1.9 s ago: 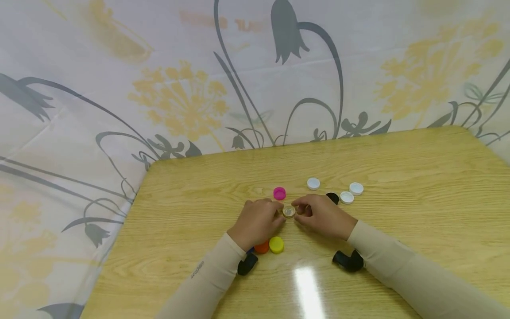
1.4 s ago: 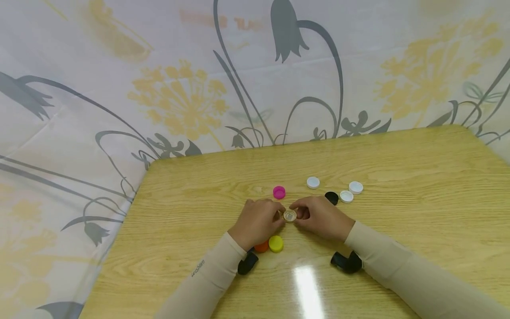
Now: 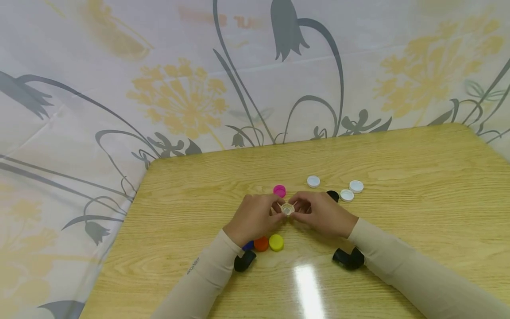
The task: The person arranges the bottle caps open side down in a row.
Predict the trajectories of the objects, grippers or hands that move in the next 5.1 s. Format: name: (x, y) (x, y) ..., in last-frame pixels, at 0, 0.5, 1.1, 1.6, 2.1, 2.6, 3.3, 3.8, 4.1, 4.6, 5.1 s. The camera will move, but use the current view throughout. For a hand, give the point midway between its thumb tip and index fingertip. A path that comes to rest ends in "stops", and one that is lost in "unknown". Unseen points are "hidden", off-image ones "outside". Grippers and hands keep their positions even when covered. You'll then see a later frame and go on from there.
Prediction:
cream bottle cap with printed logo: (288, 209) (288, 205) (289, 203) (288, 202) (289, 203) (290, 198) (298, 209) (297, 229) (295, 235) (293, 239) (292, 242)
left hand: (288, 210) (289, 207) (289, 202) (289, 204) (289, 207) (292, 200) (301, 214) (299, 233) (297, 238) (294, 243) (292, 245)
right hand: (291, 211) (292, 206) (291, 203) (291, 200) (291, 202) (293, 198) (301, 211) (299, 231) (297, 236) (295, 240) (296, 243)

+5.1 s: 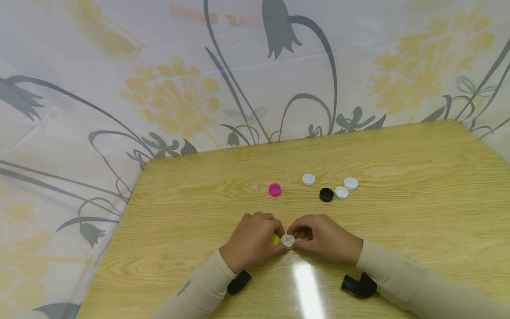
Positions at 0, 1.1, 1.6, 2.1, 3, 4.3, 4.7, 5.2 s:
pink bottle cap: (275, 190) (275, 190) (275, 190) (275, 190) (274, 191) (270, 178) stops
left hand: (287, 243) (287, 240) (269, 207) (271, 190) (276, 191) (272, 178) (274, 182) (274, 183)
right hand: (291, 241) (292, 236) (290, 203) (283, 191) (279, 191) (273, 179) (275, 177) (278, 179)

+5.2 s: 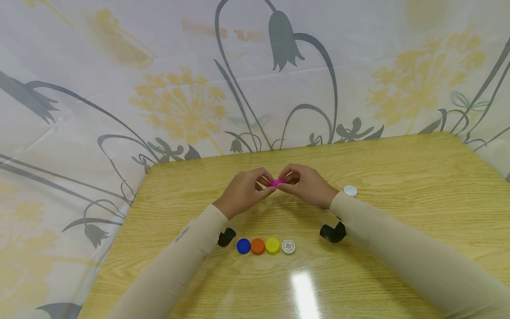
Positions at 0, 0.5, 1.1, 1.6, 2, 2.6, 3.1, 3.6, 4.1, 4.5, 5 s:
pink bottle cap: (277, 183) (283, 190) (289, 205) (298, 218) (299, 225) (301, 236) (302, 241) (303, 244) stops
left hand: (276, 188) (284, 193) (292, 208) (299, 221) (300, 228) (301, 239) (302, 245) (302, 247) (302, 246) (302, 246) (299, 240)
right hand: (279, 184) (285, 191) (292, 206) (299, 219) (300, 227) (303, 239) (303, 244) (304, 245) (305, 246) (306, 245) (310, 242)

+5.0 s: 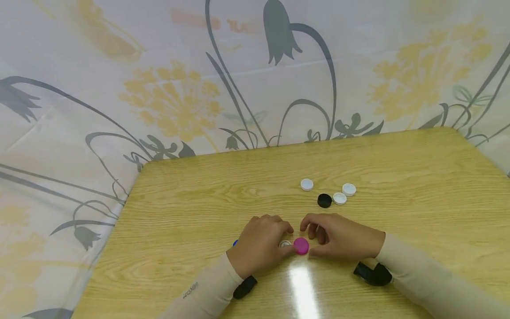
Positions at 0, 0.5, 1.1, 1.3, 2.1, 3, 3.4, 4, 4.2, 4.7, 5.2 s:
left hand: (297, 241) (306, 219) (326, 209) (325, 209) (328, 210) (330, 210) (325, 199) (320, 189) (320, 188) (319, 187) (320, 193)
right hand: (308, 243) (321, 205) (329, 198) (328, 200) (327, 201) (327, 203) (327, 197) (325, 193) stops

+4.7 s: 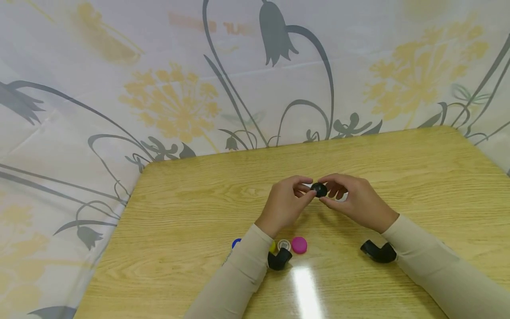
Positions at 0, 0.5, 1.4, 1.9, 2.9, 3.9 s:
black bottle cap: (319, 190) (319, 191) (318, 191) (318, 190) (320, 220) (316, 237)
left hand: (316, 186) (318, 192) (318, 192) (319, 194) (320, 223) (316, 240)
right hand: (320, 191) (320, 190) (320, 192) (320, 193) (321, 222) (318, 239)

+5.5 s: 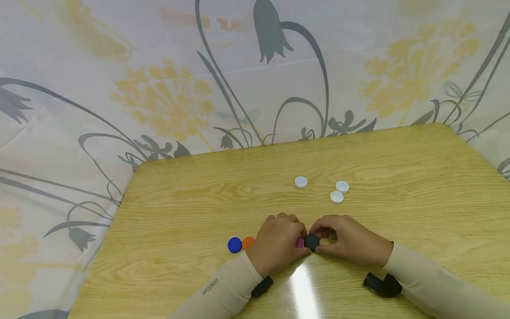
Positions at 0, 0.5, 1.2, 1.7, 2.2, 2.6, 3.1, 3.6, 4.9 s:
white bottle cap: (301, 182) (301, 182) (301, 182) (301, 182) (301, 182) (302, 182) (301, 182) (302, 182) (302, 171)
left hand: (309, 245) (309, 243) (300, 207) (296, 186) (297, 180) (299, 183) (297, 185) (297, 185) (300, 170)
right hand: (313, 244) (314, 239) (318, 204) (311, 186) (306, 181) (304, 182) (305, 182) (303, 184) (303, 170)

